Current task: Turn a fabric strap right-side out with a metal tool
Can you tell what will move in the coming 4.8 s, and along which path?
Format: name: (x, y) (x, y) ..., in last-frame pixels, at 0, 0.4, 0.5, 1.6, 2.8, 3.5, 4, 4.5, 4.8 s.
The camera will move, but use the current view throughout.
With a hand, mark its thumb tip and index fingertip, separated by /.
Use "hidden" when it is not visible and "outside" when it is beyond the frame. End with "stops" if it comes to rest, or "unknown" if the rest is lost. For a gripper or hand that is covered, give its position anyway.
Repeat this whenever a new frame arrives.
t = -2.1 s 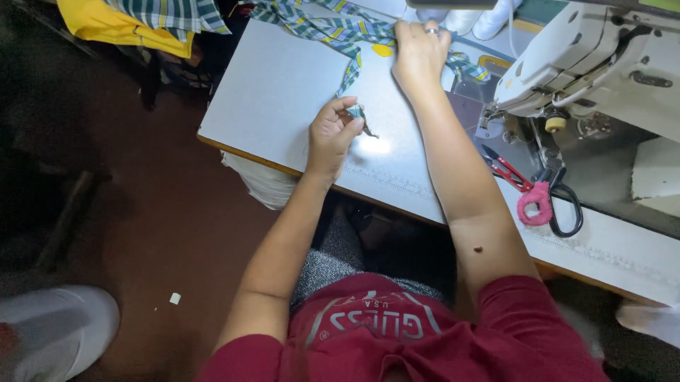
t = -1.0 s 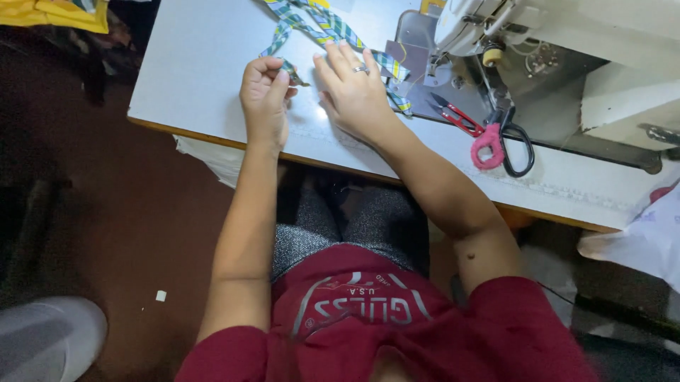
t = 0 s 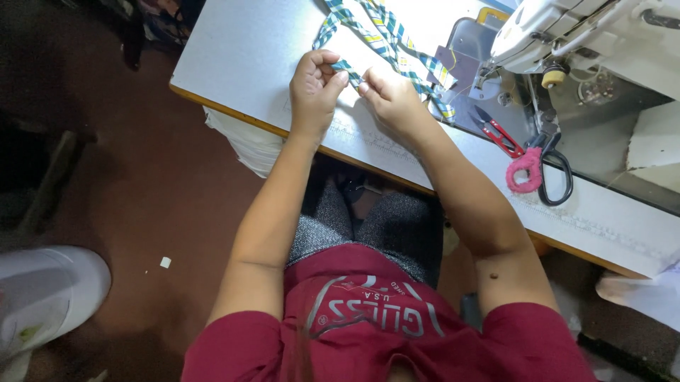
green plaid fabric strap: (328, 28) (328, 30) (328, 28) (325, 35) (375, 18) stops
long thin metal rod: hidden hidden hidden (188, 271) (450, 112) (441, 105) stops
left hand: (345, 74)/(337, 59) (349, 78)/(345, 56) (344, 73)/(333, 51) (341, 64)/(337, 58) (403, 52)/(393, 37) (408, 55)/(402, 44) stops
right hand: (362, 87)/(373, 95) (363, 87)/(362, 93) (370, 78)/(366, 50) (293, 183)/(261, 135) (471, 168)/(468, 141) (465, 164)/(463, 139) (467, 166)/(466, 140) stops

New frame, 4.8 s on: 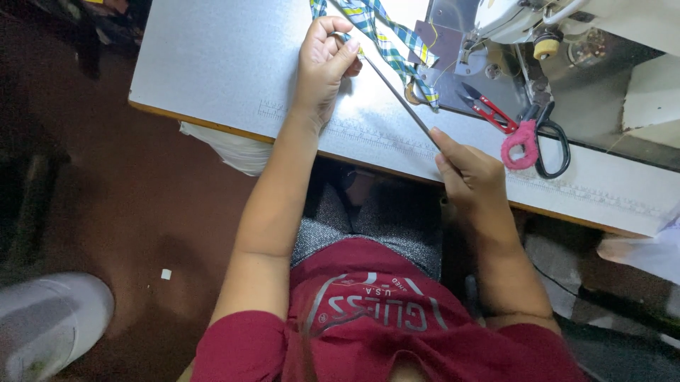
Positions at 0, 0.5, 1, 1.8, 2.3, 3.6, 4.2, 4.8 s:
left hand: (358, 43)/(350, 33) (365, 46)/(356, 32) (366, 50)/(359, 22) (338, 31)/(334, 18) (346, 35)/(341, 20) (352, 33)/(338, 19) (350, 32)/(336, 19) (357, 34)/(345, 23)
right hand: (442, 158)/(434, 130) (438, 156)/(432, 128) (428, 152)/(424, 127) (430, 153)/(425, 129) (428, 152)/(424, 127) (430, 154)/(424, 130) (431, 154)/(426, 132) (431, 148)/(427, 126)

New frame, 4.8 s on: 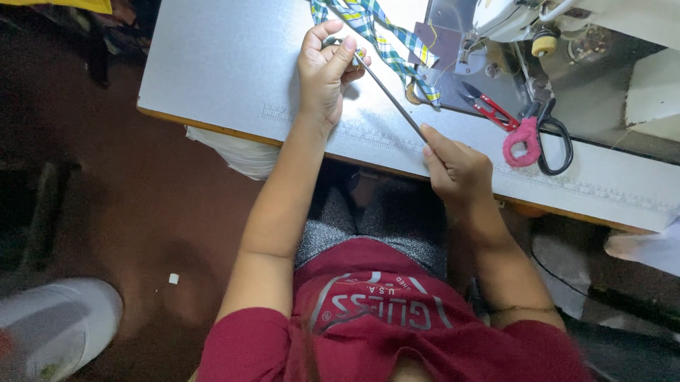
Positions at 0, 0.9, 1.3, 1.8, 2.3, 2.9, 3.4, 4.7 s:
long thin metal rod: (396, 104) (404, 106) (403, 110) (406, 113) (406, 114) (407, 115) (408, 116) (404, 123)
left hand: (354, 39)/(342, 29) (347, 44)/(333, 22) (349, 45)/(335, 24) (350, 46)/(337, 28) (349, 47)/(336, 28) (349, 48)/(337, 29) (355, 50)/(341, 28) (363, 53)/(348, 30)
right hand: (429, 148)/(425, 127) (435, 152)/(432, 129) (436, 154)/(430, 132) (438, 154)/(434, 132) (438, 154)/(434, 135) (438, 155)/(434, 133) (439, 153)/(434, 134) (421, 157)/(410, 147)

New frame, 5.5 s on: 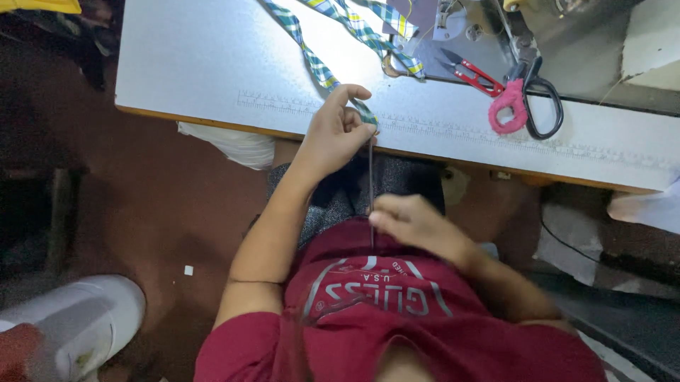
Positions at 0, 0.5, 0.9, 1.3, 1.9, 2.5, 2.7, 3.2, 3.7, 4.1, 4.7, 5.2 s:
green plaid fabric strap: (312, 62) (312, 60) (321, 64) (319, 74) (320, 76) (324, 88) (326, 90) (329, 84) (340, 90) (340, 92) (343, 92) (349, 91)
long thin metal rod: (371, 191) (369, 191) (372, 189) (374, 190) (375, 189) (374, 200) (375, 202) (375, 202) (371, 205) (370, 206) (369, 207) (377, 204)
left hand: (368, 129)/(371, 98) (365, 132)/(359, 100) (368, 136)/(361, 104) (369, 142)/(364, 112) (374, 129)/(378, 128) (372, 151)/(375, 156) (373, 156)/(377, 159) (382, 137)/(386, 150) (370, 152)/(381, 163) (370, 157)/(376, 173) (369, 163)/(380, 175) (374, 153)/(383, 151)
right hand: (377, 219)/(371, 218) (370, 118)/(368, 122) (380, 119)/(377, 127) (380, 125)/(378, 137) (384, 121)/(382, 132) (384, 147)/(384, 159) (384, 152)/(383, 163) (391, 146)/(387, 156) (393, 159)/(388, 151) (378, 157)/(368, 152) (369, 164)/(363, 159) (385, 157)/(380, 165)

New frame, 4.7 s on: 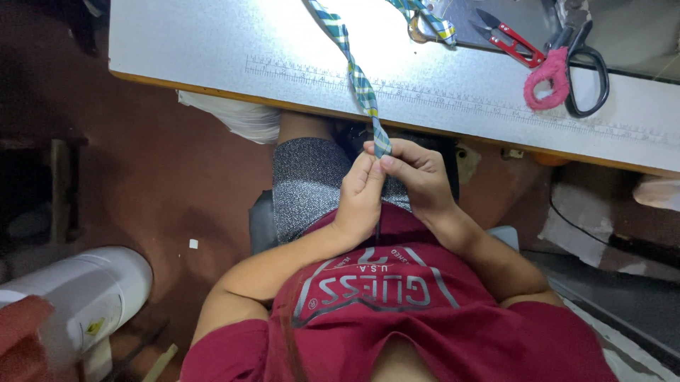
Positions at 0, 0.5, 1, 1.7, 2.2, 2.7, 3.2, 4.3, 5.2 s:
green plaid fabric strap: (355, 74) (361, 74) (365, 75) (365, 86) (372, 87) (399, 84) (375, 86) (378, 85) (381, 92)
left hand: (381, 156)/(393, 169) (388, 146)/(397, 143) (393, 141)/(407, 145) (385, 173)/(391, 182) (385, 173)/(390, 184) (384, 166)/(392, 180) (375, 168)/(388, 178) (380, 153)/(388, 155) (388, 143)/(387, 145)
right hand: (381, 157)/(374, 151) (398, 148)/(392, 156) (385, 180)/(384, 187) (389, 159)/(373, 155) (389, 132)/(372, 124) (398, 10)/outside (404, 165)/(389, 151) (378, 174)/(372, 185) (375, 188)/(370, 194)

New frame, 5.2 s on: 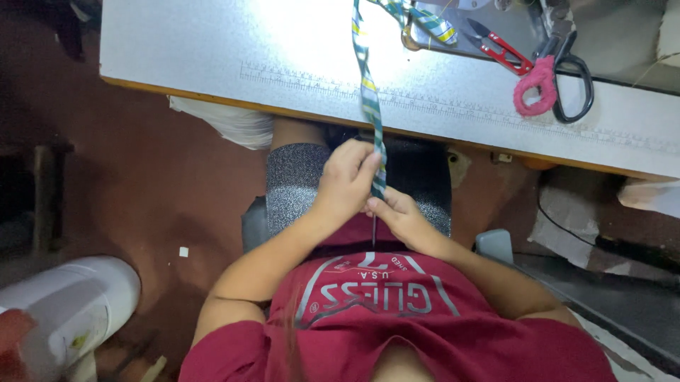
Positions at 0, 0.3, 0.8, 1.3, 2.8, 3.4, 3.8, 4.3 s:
green plaid fabric strap: (371, 104) (369, 114) (382, 129) (374, 145) (377, 186) (378, 186) (372, 181) (358, 164)
left hand: (378, 154)/(378, 156) (373, 182)/(375, 187) (342, 157)/(352, 156) (372, 182)/(379, 189) (379, 157)/(391, 158) (379, 175)/(377, 185) (374, 137)/(387, 138) (348, 125)/(365, 119)
right hand: (367, 198)/(362, 203) (384, 175)/(368, 174) (370, 184)/(365, 196) (398, 174)/(382, 157) (374, 178)/(370, 187) (377, 162)/(371, 161) (364, 162)/(358, 171) (370, 198)/(353, 204)

